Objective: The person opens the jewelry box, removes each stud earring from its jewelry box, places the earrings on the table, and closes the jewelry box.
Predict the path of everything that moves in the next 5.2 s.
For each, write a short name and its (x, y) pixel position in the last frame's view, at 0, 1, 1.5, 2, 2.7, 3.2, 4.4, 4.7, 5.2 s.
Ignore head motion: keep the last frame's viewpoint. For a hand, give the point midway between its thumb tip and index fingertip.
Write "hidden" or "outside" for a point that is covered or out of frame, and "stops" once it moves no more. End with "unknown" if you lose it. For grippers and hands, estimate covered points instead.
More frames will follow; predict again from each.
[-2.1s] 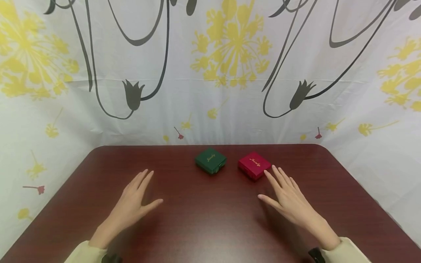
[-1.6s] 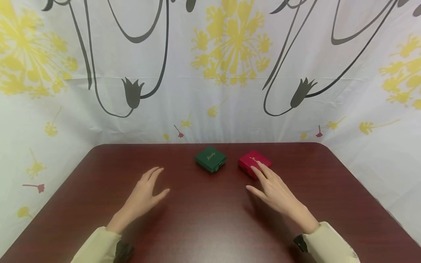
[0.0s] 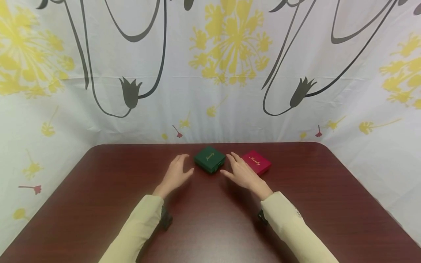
green jewelry box lid: (210, 157) (209, 157) (210, 157) (210, 157) (211, 164) (212, 171) (213, 184) (213, 187) (213, 193)
green jewelry box base: (210, 164) (209, 165) (210, 165) (211, 165) (211, 171) (212, 179) (213, 194) (213, 197) (214, 203)
left hand: (195, 163) (206, 160) (210, 161) (212, 162) (209, 169) (209, 175) (210, 188) (211, 190) (212, 196)
right hand: (228, 164) (219, 160) (218, 161) (217, 162) (218, 171) (220, 177) (223, 189) (223, 190) (222, 197)

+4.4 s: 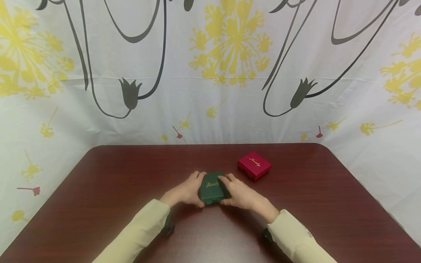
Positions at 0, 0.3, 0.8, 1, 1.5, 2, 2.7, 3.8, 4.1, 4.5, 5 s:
green jewelry box lid: (212, 186) (213, 188) (213, 195) (213, 195) (214, 198) stops
green jewelry box base: (212, 195) (213, 198) (213, 204) (213, 205) (214, 208) stops
left hand: (210, 189) (211, 192) (212, 197) (211, 197) (210, 201) (210, 203) stops
right hand: (223, 190) (222, 192) (221, 198) (222, 198) (222, 201) (222, 204) (215, 204) stops

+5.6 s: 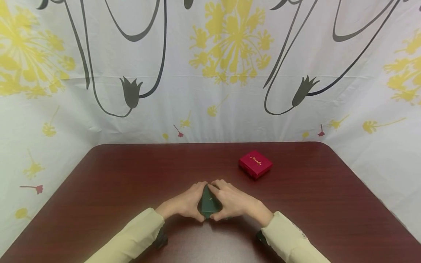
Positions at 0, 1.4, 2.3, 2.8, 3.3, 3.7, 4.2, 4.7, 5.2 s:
right hand: (213, 202) (212, 203) (213, 203) (213, 202) (213, 201) (224, 202) (225, 200) stops

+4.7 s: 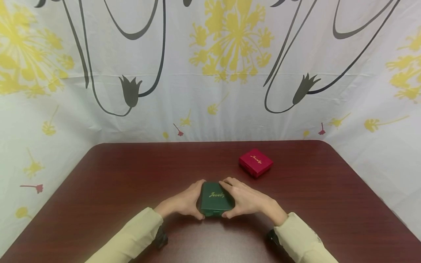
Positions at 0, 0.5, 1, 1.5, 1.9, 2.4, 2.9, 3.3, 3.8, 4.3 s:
green jewelry box lid: (216, 197) (216, 195) (216, 195) (217, 194) (219, 194) (225, 189) (239, 186) (251, 187) stops
right hand: (224, 199) (225, 198) (225, 197) (225, 196) (227, 196) (233, 192) (248, 188) (259, 191) stops

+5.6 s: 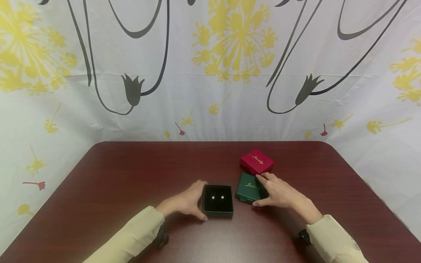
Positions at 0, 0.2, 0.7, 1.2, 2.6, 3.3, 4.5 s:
right hand: (259, 190) (256, 188) (238, 188) (229, 197) stops

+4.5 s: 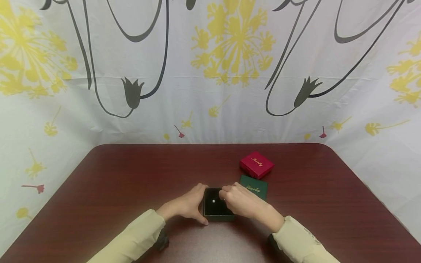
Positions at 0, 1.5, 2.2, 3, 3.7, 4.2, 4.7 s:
pearl stud earring: hidden (237, 193) (259, 190) (274, 193) stops
right hand: (228, 200) (241, 193) (261, 194) (278, 194) (279, 197) stops

